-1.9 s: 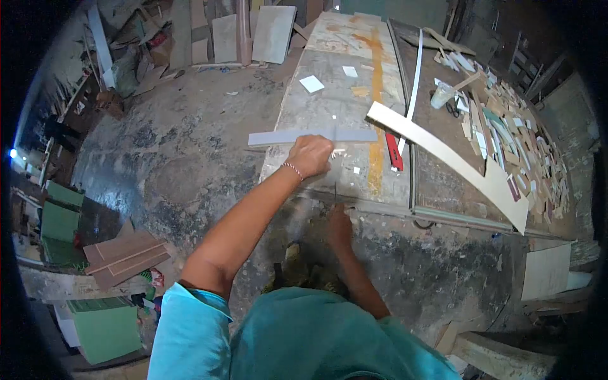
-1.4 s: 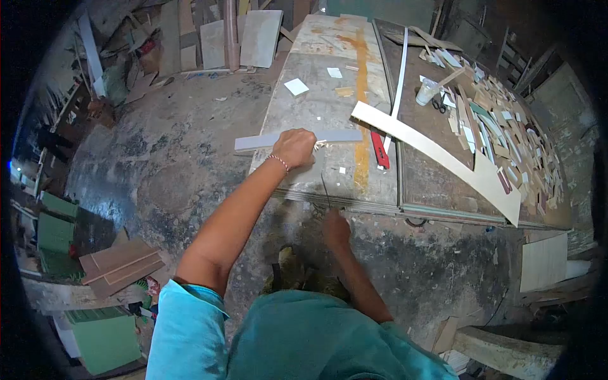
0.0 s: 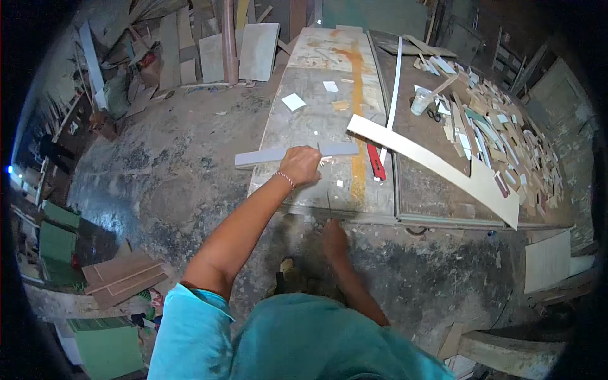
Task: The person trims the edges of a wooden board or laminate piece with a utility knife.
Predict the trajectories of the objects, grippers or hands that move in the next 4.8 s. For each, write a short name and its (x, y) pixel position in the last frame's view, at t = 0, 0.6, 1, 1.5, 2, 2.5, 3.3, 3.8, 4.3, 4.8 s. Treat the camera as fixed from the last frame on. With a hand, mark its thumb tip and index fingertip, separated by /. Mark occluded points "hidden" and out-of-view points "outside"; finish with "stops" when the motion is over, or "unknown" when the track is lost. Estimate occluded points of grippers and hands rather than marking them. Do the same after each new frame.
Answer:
small rectangular plywood board: (309, 184) (311, 185) (311, 183) (311, 183) (313, 186) (314, 186) (318, 181) (320, 184) stops
left hand: (316, 175)/(311, 165) (315, 169)/(312, 162) (317, 171)/(313, 161) (315, 168)/(312, 161) (321, 174)/(316, 166) (318, 171)/(318, 167) (326, 173)/(320, 161) (328, 177)/(321, 164) (327, 178)/(323, 166) (332, 180)/(327, 159)
right hand: (327, 227)/(330, 224) (328, 225)/(333, 225) (333, 222)/(338, 225) (333, 226)/(336, 228) (329, 215)/(332, 219) (331, 217)/(334, 217) (335, 210)/(339, 209) (336, 214)/(338, 219) stops

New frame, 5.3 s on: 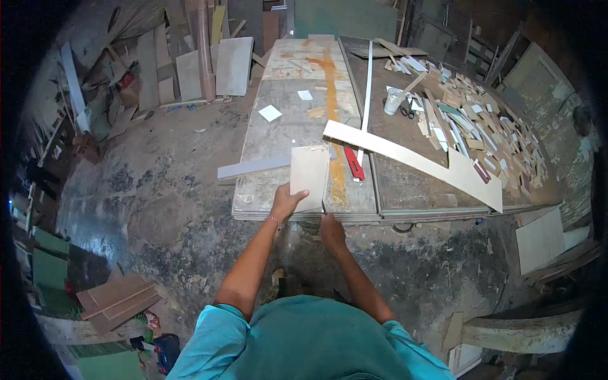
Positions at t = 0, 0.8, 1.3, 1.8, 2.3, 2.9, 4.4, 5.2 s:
left hand: (307, 194)/(302, 187) (299, 192)/(283, 183) (309, 192)/(298, 174) (313, 192)/(304, 173) (312, 191)/(305, 174) (306, 187)/(294, 173) (306, 188)/(297, 176) (306, 186)/(291, 175)
right hand: (323, 217)/(327, 220) (319, 229)/(327, 230) (321, 228)/(326, 228) (320, 229)/(323, 229) (319, 232)/(322, 232) (318, 223)/(323, 224) stops

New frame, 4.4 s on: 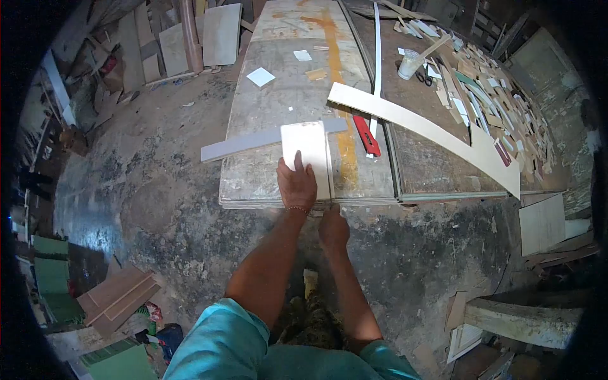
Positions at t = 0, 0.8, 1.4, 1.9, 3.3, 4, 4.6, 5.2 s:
small rectangular plywood board: (307, 161) (308, 158) (314, 145) (303, 162) (304, 182) (306, 179) (311, 192) (310, 180)
narrow hand saw with black handle: (330, 179) (331, 179) (334, 162) (323, 165) (330, 167) (328, 170) (324, 158) (326, 159)
left hand: (309, 168)/(297, 153) (309, 167)/(290, 152) (298, 153)/(291, 142) (288, 174)/(279, 166) (308, 169)/(301, 163) (310, 169)/(304, 161) (319, 189)/(313, 185) (319, 175)/(314, 167)
right hand: (326, 209)/(332, 213) (326, 210)/(332, 210) (331, 199)/(335, 202) (331, 198)/(335, 197) (329, 203)/(337, 200) (326, 206)/(331, 203) (330, 203)/(335, 204) (332, 202)/(336, 202)

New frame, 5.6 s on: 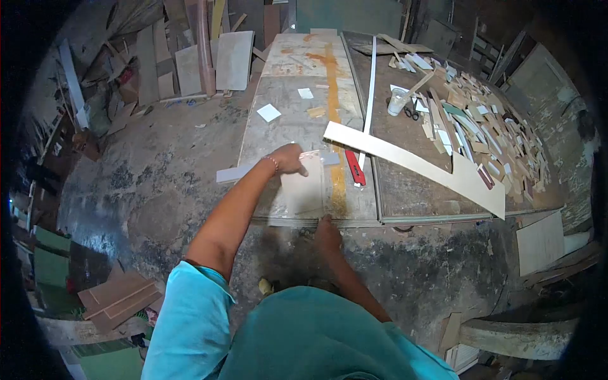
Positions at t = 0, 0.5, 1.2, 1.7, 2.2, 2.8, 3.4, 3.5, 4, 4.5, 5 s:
small rectangular plywood board: (303, 183) (300, 207) (303, 201) (306, 194) (305, 168) (292, 148) (281, 127) (285, 126) (290, 123) (286, 126) (283, 123)
narrow hand saw with black handle: (322, 192) (321, 193) (322, 195) (322, 195) (328, 183) (340, 179) (323, 120) (322, 121) (317, 118) stops
red utility knife: (355, 167) (355, 167) (355, 167) (355, 167) (355, 167) (355, 167) (355, 167) (355, 167) (350, 153) (349, 158) (329, 146)
left hand: (305, 175)/(301, 167) (306, 200)/(300, 195) (305, 194)/(300, 188) (311, 188)/(308, 175) (303, 162)/(301, 158) (286, 138)/(276, 132) (281, 120)/(271, 112) (283, 119)/(277, 112) (290, 116)/(284, 109) (285, 120)/(277, 114) (282, 118)/(276, 111)
right hand: (323, 223)/(328, 221) (322, 226)/(325, 224) (322, 221)/(326, 220) (322, 215)/(325, 219) (337, 202)/(339, 206) (360, 212)/(365, 212) (331, 143)/(337, 143) (334, 137)/(340, 137) (352, 165)/(359, 158) (355, 172)/(357, 167) (335, 158)/(334, 166)

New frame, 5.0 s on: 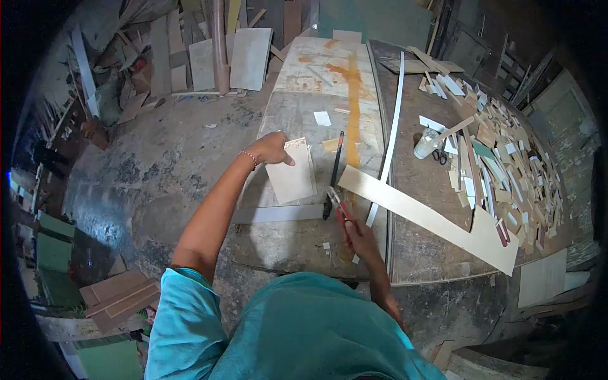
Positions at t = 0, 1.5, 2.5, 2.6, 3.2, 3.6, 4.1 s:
small rectangular plywood board: (292, 172) (277, 164) (300, 194) (301, 194) (310, 191) (310, 192) (312, 196)
red utility knife: (343, 212) (312, 198) (318, 228) (319, 227) (328, 225) (328, 227) (329, 220)
left hand: (291, 166)/(284, 154) (275, 153)/(273, 147) (303, 190)/(300, 177) (303, 190)/(300, 178) (315, 186)/(312, 174) (312, 188)/(308, 177) (313, 192)/(311, 182)
right hand: (347, 223)/(345, 228) (313, 213)/(325, 212) (315, 240)/(325, 238) (317, 235)/(326, 235) (325, 235)/(334, 234) (325, 240)/(333, 239) (332, 232)/(338, 232)

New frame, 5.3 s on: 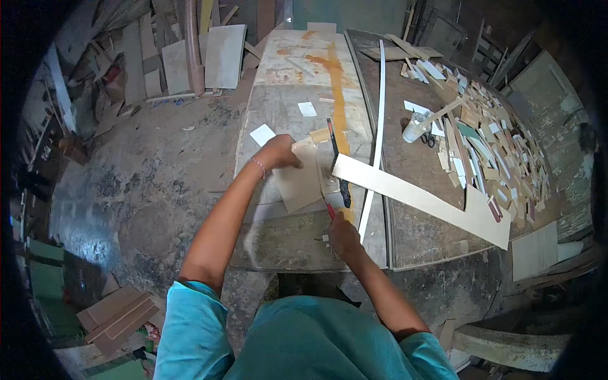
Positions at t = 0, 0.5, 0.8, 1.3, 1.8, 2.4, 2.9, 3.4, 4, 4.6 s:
small rectangular plywood board: (298, 178) (314, 188) (300, 177) (303, 177) (313, 190) (314, 181) (310, 184) (315, 192) (318, 192) (307, 203)
red utility knife: (332, 212) (335, 208) (333, 208) (333, 209) (334, 207) (332, 205) (334, 220) (337, 220) (346, 220) (335, 233)
left hand: (299, 169)/(292, 157) (319, 183)/(311, 172) (303, 168)/(295, 156) (306, 165)/(299, 154) (322, 186)/(313, 176) (316, 173)/(315, 167) (319, 178)/(316, 166) (321, 185)/(318, 176) (321, 187)/(314, 178) (317, 200)/(312, 184)
right hand: (333, 223)/(337, 220) (336, 220)/(341, 219) (337, 215)/(339, 217) (335, 223)/(340, 218) (337, 219)/(342, 216) (333, 220)/(338, 212) (330, 234)/(341, 229) (333, 236)/(344, 230) (343, 231)/(352, 230) (332, 245)/(342, 242)

